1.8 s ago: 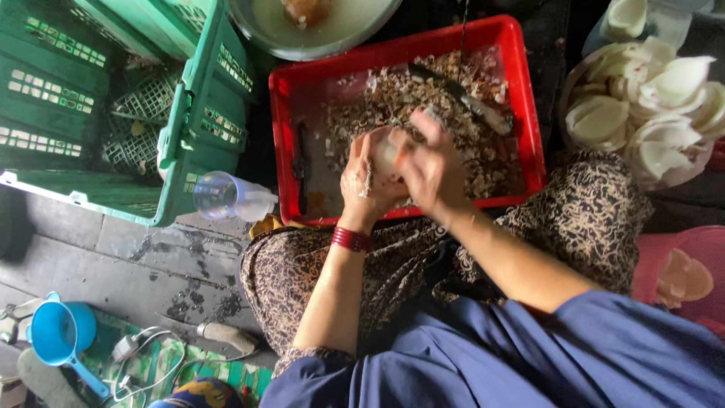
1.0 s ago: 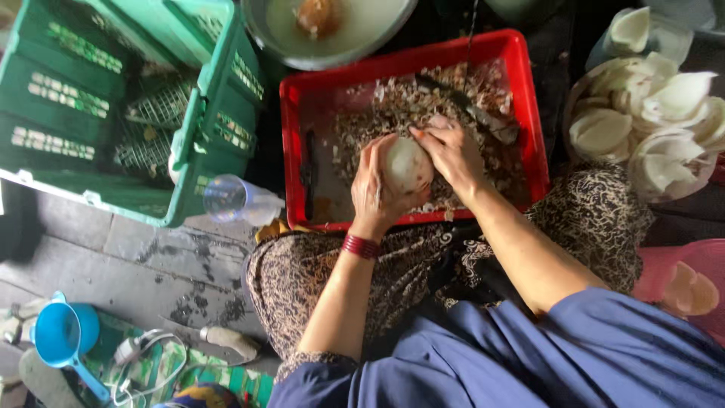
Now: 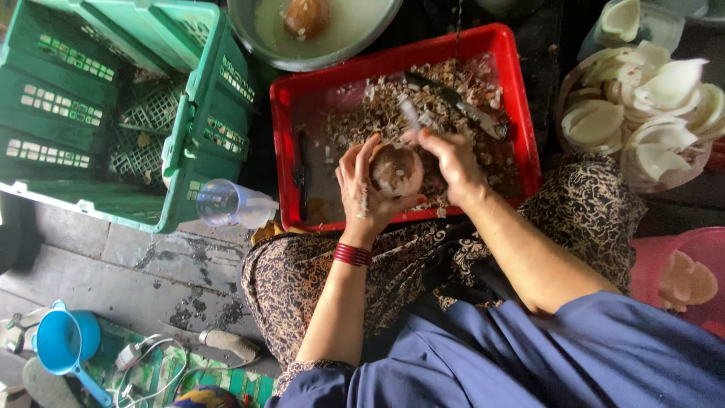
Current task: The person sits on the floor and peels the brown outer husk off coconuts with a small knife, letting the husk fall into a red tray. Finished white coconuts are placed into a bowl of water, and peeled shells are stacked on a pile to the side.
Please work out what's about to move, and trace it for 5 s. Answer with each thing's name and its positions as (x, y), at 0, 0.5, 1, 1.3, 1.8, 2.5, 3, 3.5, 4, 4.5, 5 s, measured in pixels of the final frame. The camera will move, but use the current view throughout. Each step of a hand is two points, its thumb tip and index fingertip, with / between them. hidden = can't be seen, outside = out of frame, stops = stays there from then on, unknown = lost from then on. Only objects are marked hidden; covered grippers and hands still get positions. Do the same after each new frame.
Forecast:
small peeling knife: (412, 120) (390, 138) (393, 124) (394, 121) (404, 120) (406, 135) (376, 170) (391, 122) (403, 128) (400, 124) (405, 137)
left hand: (420, 197)/(375, 139) (415, 182)/(378, 141) (415, 188)/(386, 144) (413, 165)/(388, 138) (421, 191)/(385, 141) (421, 187)/(390, 137) (408, 174)/(384, 134) (417, 197)/(388, 142) (414, 199)/(394, 141) (414, 197)/(387, 144) (417, 198)/(384, 143)
right hand: (426, 137)/(412, 137) (396, 138)/(388, 138) (399, 131)/(397, 128) (409, 142)/(402, 148) (410, 135)/(399, 137) (404, 161)/(400, 157) (401, 162)/(404, 139) (392, 140)/(389, 141) (415, 134)/(411, 148) (404, 138)/(394, 140) (392, 143)/(397, 142)

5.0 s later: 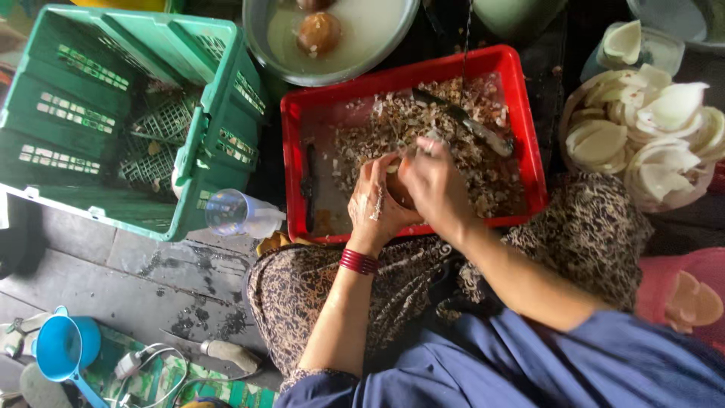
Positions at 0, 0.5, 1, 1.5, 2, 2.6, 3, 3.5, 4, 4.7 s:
small peeling knife: (413, 152) (415, 137) (407, 151) (390, 173) (397, 147) (405, 135) (378, 172) (396, 134) (408, 140) (411, 148)
left hand: (424, 212)/(393, 157) (427, 212)/(389, 146) (423, 202)/(387, 154) (425, 202)/(390, 151) (425, 201)/(384, 147) (421, 208)/(397, 152) (417, 180)/(393, 143) (423, 203)/(394, 155) (423, 212)/(400, 153) (423, 195)/(393, 151)
right hand: (401, 158)/(406, 157) (419, 159)/(410, 166) (401, 162)/(403, 164) (403, 169)/(406, 169) (412, 167)/(403, 164) (414, 155)/(407, 166) (401, 169)/(405, 164) (404, 150)/(403, 148) (419, 146)/(412, 158) (406, 155)/(408, 151)

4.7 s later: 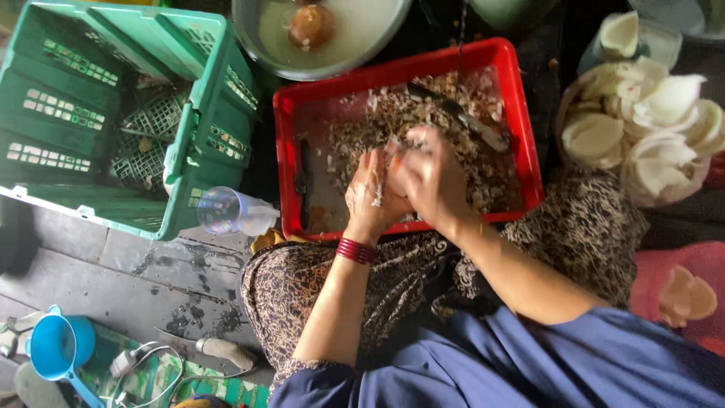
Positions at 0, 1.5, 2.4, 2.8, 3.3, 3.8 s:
small peeling knife: (408, 144) (412, 121) (401, 148) (411, 131) (391, 135) (383, 150)
left hand: (420, 191)/(389, 147) (421, 196)/(358, 151) (417, 180)/(388, 143) (418, 198)/(390, 148) (424, 196)/(390, 144) (421, 187)/(379, 145)
right hand: (403, 151)/(404, 147) (418, 143)/(411, 149) (397, 160)/(396, 154) (425, 142)/(422, 148) (389, 149)/(393, 150) (396, 154)/(399, 142)

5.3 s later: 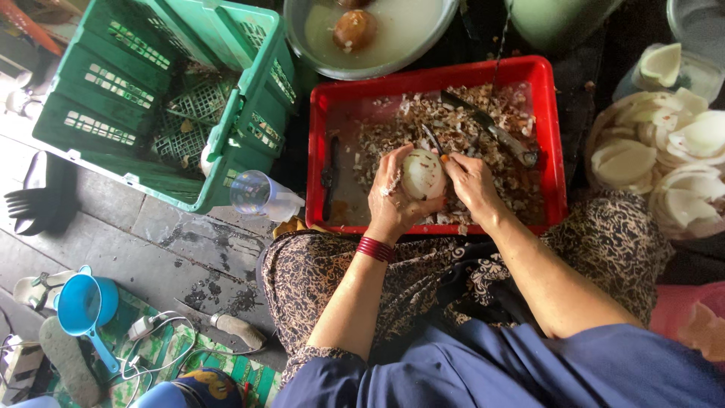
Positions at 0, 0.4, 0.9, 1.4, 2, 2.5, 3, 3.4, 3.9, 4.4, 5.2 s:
small peeling knife: (436, 145) (436, 144) (435, 143) (434, 142) (435, 143) (436, 144) (451, 141) (453, 137) (451, 141) (433, 138) (406, 164)
left hand: (442, 201)/(411, 147) (443, 200)/(412, 146) (445, 199)/(410, 145) (445, 200)/(410, 146) (446, 200)/(411, 146) (445, 200)/(411, 147) (443, 204)/(397, 149) (434, 211)/(394, 158) (434, 211)/(392, 157) (444, 203)/(406, 148) (449, 203)/(423, 151)
right hand: (444, 159)/(438, 169) (447, 158)/(440, 167) (445, 157)/(439, 167) (445, 157)/(439, 167) (445, 158)/(439, 168) (446, 158)/(440, 166) (457, 156)/(446, 163) (468, 158)/(452, 157) (462, 160)/(449, 162) (446, 157)/(438, 160) (435, 161)/(436, 165)

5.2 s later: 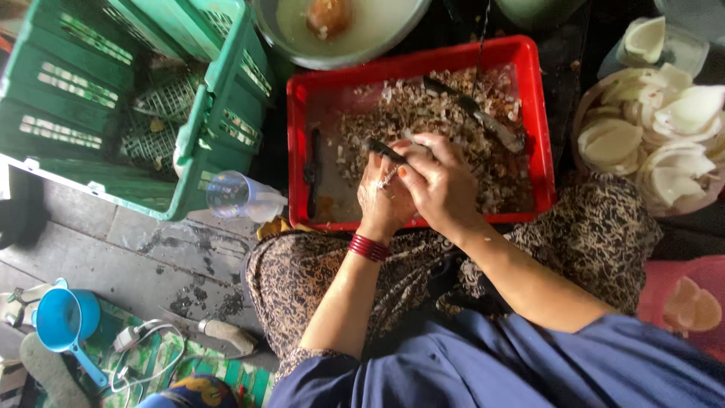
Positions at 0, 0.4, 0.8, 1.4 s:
partly peeled coconut: (408, 170) (410, 168) (418, 165) (413, 153)
small peeling knife: (389, 153) (427, 139) (410, 122) (423, 110)
left hand: (434, 190)/(405, 139) (426, 178)/(402, 138) (435, 188)/(405, 136) (430, 179)/(395, 125)
right hand: (417, 149)/(419, 153) (421, 150)/(416, 146) (413, 143)/(419, 136) (433, 126)/(425, 128)

